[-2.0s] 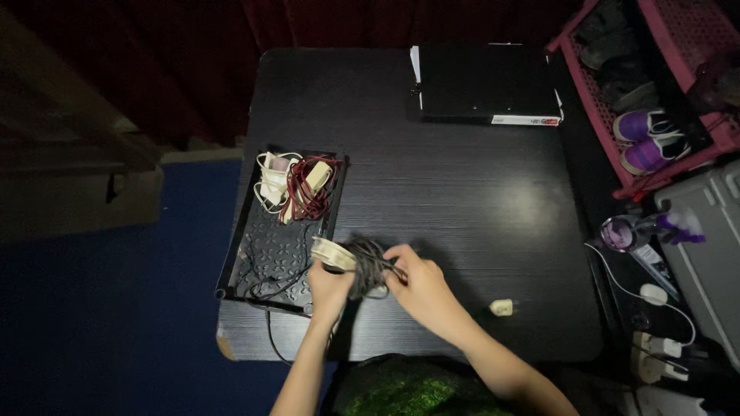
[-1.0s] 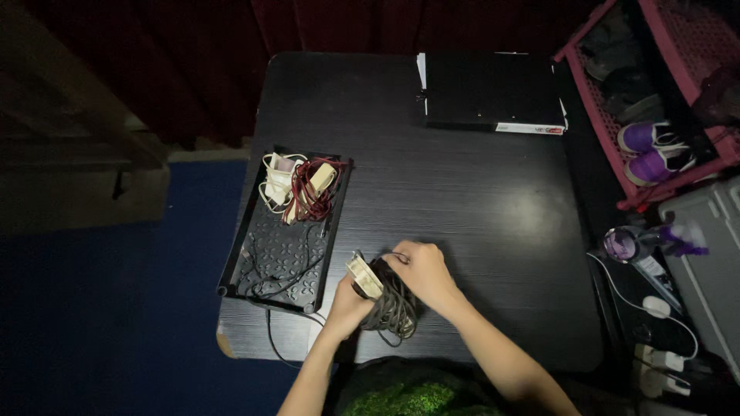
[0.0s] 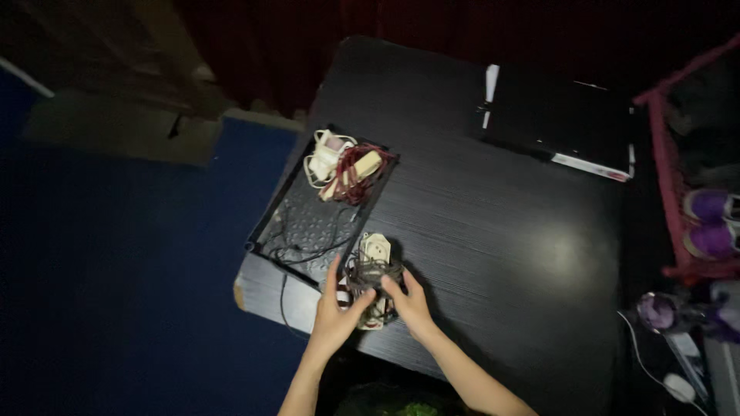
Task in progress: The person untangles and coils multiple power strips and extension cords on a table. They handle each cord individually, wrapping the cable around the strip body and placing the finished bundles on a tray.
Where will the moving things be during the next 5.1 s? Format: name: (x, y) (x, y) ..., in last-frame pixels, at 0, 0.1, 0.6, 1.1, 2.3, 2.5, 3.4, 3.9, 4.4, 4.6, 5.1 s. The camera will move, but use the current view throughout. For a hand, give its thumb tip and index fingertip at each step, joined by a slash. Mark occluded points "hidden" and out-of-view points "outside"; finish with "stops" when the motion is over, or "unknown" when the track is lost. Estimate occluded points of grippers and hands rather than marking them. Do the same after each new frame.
cream three-socket power strip with black cord: (373, 278) (347, 269) (273, 192) (265, 184) (265, 190) (267, 172) (280, 150) (306, 133) (473, 241) (490, 255) (492, 267)
cream power strip with red and black cord: (355, 173) (355, 173) (355, 173) (355, 173) (342, 171) (349, 177) (346, 170) (399, 168) (504, 235) (503, 247) (504, 253)
white and pink adapter with white cord: (327, 156) (327, 156) (327, 156) (327, 156) (327, 156) (327, 156) (329, 157) (376, 153) (463, 209) (461, 221) (448, 223)
left hand: (370, 290)/(339, 255) (351, 279)/(317, 249) (294, 203)/(268, 179) (292, 216)/(271, 185) (281, 211)/(265, 190) (277, 196)/(273, 184) (302, 175)/(298, 156) (338, 199)/(339, 139) (454, 254)/(447, 208) (467, 265)/(451, 220) (446, 267)/(432, 224)
right hand: (381, 277)/(388, 260) (369, 263)/(372, 254) (308, 211)/(313, 202) (283, 257)/(301, 232) (340, 181)/(343, 184) (348, 177)/(357, 179) (335, 169)/(363, 172) (399, 187)/(410, 177) (487, 241)/(503, 234) (484, 250)/(493, 243) (489, 268)/(514, 246)

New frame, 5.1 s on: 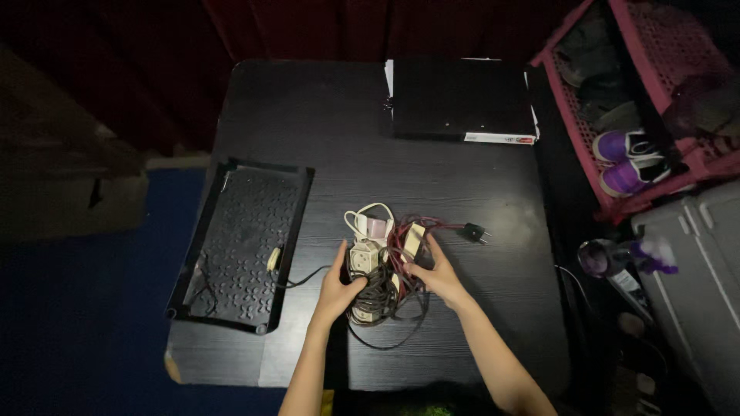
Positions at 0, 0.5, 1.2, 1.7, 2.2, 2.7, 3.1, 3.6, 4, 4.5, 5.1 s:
cream three-socket power strip with black cord: (368, 282) (374, 290) (338, 298) (338, 240) (367, 199) (329, 201) stops
cream power strip with red and black cord: (407, 254) (410, 259) (372, 266) (372, 266) (372, 266) (372, 266) (377, 247) (380, 234) (453, 263) (422, 285) (404, 273)
left hand: (364, 279)/(345, 240) (387, 304)/(350, 271) (375, 318)/(347, 277) (347, 300)/(309, 265) (353, 283)/(326, 243) (349, 277)/(324, 231) (354, 261)/(319, 215) (387, 285)/(366, 231) (394, 325)/(392, 283) (347, 240)/(340, 216) (344, 227)/(340, 229)
right hand: (409, 268)/(431, 238) (411, 263)/(413, 244) (358, 265)/(364, 259) (425, 192)/(415, 195) (416, 195)/(417, 202) (416, 219)/(418, 223) (400, 238)/(410, 231) (445, 239)/(458, 220) (478, 226)/(469, 235) (433, 251)/(439, 248) (404, 256)/(405, 244)

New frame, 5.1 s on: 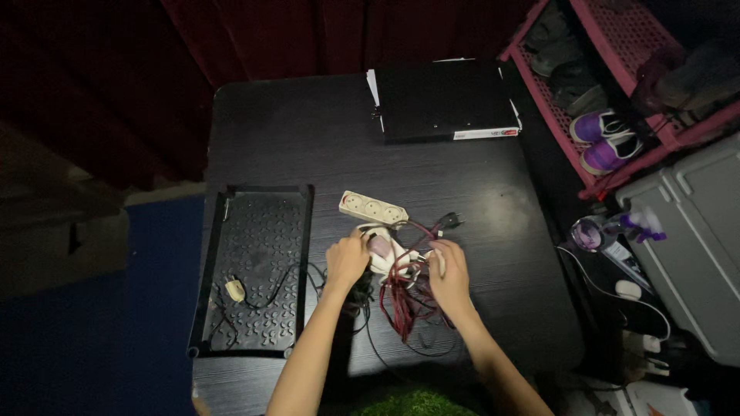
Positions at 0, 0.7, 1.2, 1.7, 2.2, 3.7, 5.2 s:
cream power strip with red and black cord: (441, 272) (445, 290) stops
white and pink adapter with white cord: (383, 250) (376, 244) (385, 241) (387, 248) (373, 261) (428, 223) (261, 296)
left hand: (366, 236)/(360, 239) (359, 314)/(336, 255) (362, 285)/(352, 266) (280, 275)/(249, 268) (316, 269)/(308, 253) (389, 282)/(394, 256) (266, 309)/(217, 299)
right hand: (432, 256)/(431, 245) (383, 264)/(385, 241) (388, 259)/(386, 222) (394, 267)/(391, 233) (389, 269)/(377, 245) (471, 214)/(422, 201) (271, 286)/(267, 288)

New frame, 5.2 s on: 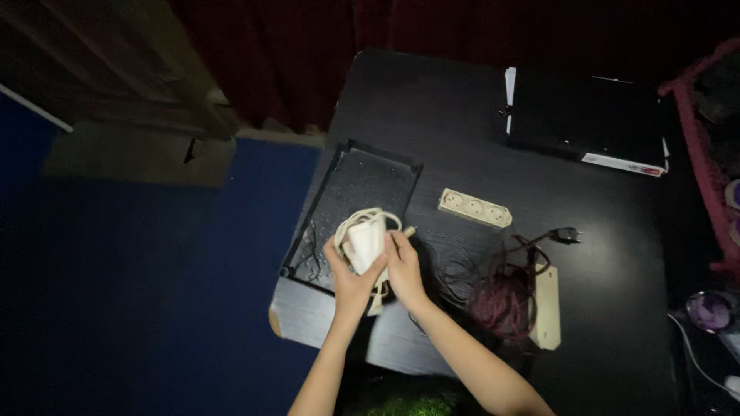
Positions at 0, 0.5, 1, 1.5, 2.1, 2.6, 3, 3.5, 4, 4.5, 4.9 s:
cream power strip with red and black cord: (546, 307) (546, 307) (546, 307) (546, 307) (546, 307) (554, 288) (552, 304) (547, 306) (571, 302) (572, 323) (664, 301)
white and pink adapter with white cord: (365, 244) (349, 183) (358, 162) (355, 161) (364, 162) stops
left hand: (385, 255)/(344, 231) (357, 192)/(323, 162) (363, 172)/(340, 145) (368, 173)/(346, 129) (449, 247)/(451, 231) (475, 262)/(475, 253) (469, 249)/(460, 230) (510, 309)/(483, 262) (549, 312)/(528, 269) (450, 221)/(446, 218) (426, 227)/(410, 217)
right hand: (387, 238)/(380, 238) (358, 231)/(362, 214) (352, 245)/(355, 234) (353, 254)/(353, 244) (442, 267)/(443, 260) (549, 295)/(549, 287) (572, 301)/(573, 293) (557, 304)/(556, 293) (632, 297)/(568, 283) (640, 342)/(560, 300) outside/(677, 281)

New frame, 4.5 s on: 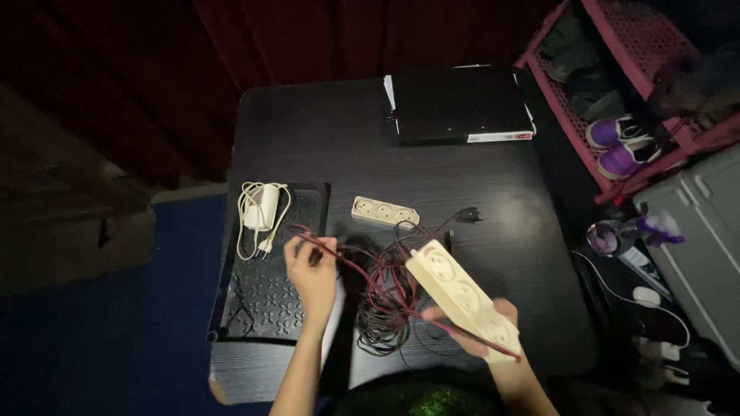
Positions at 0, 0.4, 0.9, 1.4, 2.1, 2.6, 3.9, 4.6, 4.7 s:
cream power strip with red and black cord: (462, 300) (525, 256) (450, 276) (422, 313) (446, 239) (561, 282) (412, 346) (423, 241) (430, 234)
left hand: (331, 242)/(327, 240) (323, 251)/(306, 246) (375, 288)/(331, 236) (388, 271)/(373, 271) (408, 299)/(403, 288) (365, 268)/(350, 262) (372, 249)/(370, 245) (394, 288)/(388, 284) (394, 295)/(385, 293)
right hand: (499, 304)/(435, 287) (562, 280)/(505, 242) (476, 266)/(424, 262) (420, 339)/(410, 295) (455, 227)/(423, 224) (514, 327)/(503, 308) (425, 359)/(404, 327) (418, 245)/(415, 239) (433, 240)/(425, 233)

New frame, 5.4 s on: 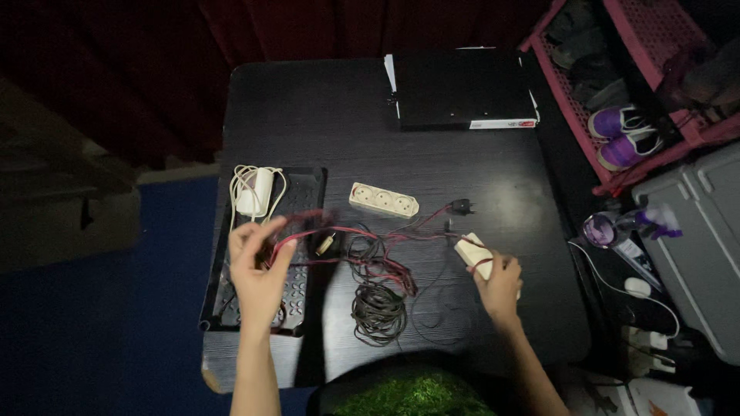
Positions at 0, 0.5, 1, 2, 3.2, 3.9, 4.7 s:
cream power strip with red and black cord: (484, 263) (472, 272) (445, 285) (297, 258) (227, 235) (73, 278) (243, 213)
left hand: (292, 247)/(281, 226) (334, 284)/(333, 257) (417, 264)/(397, 222) (315, 267)/(305, 203) (274, 227)/(250, 220) (77, 255)/(98, 249) (279, 212)/(248, 198)
right hand: (470, 268)/(494, 251) (464, 275)/(468, 248) (452, 325)/(444, 252) (362, 332)/(357, 330) (411, 300)/(418, 294) (470, 284)/(480, 274) (387, 303)/(379, 306)

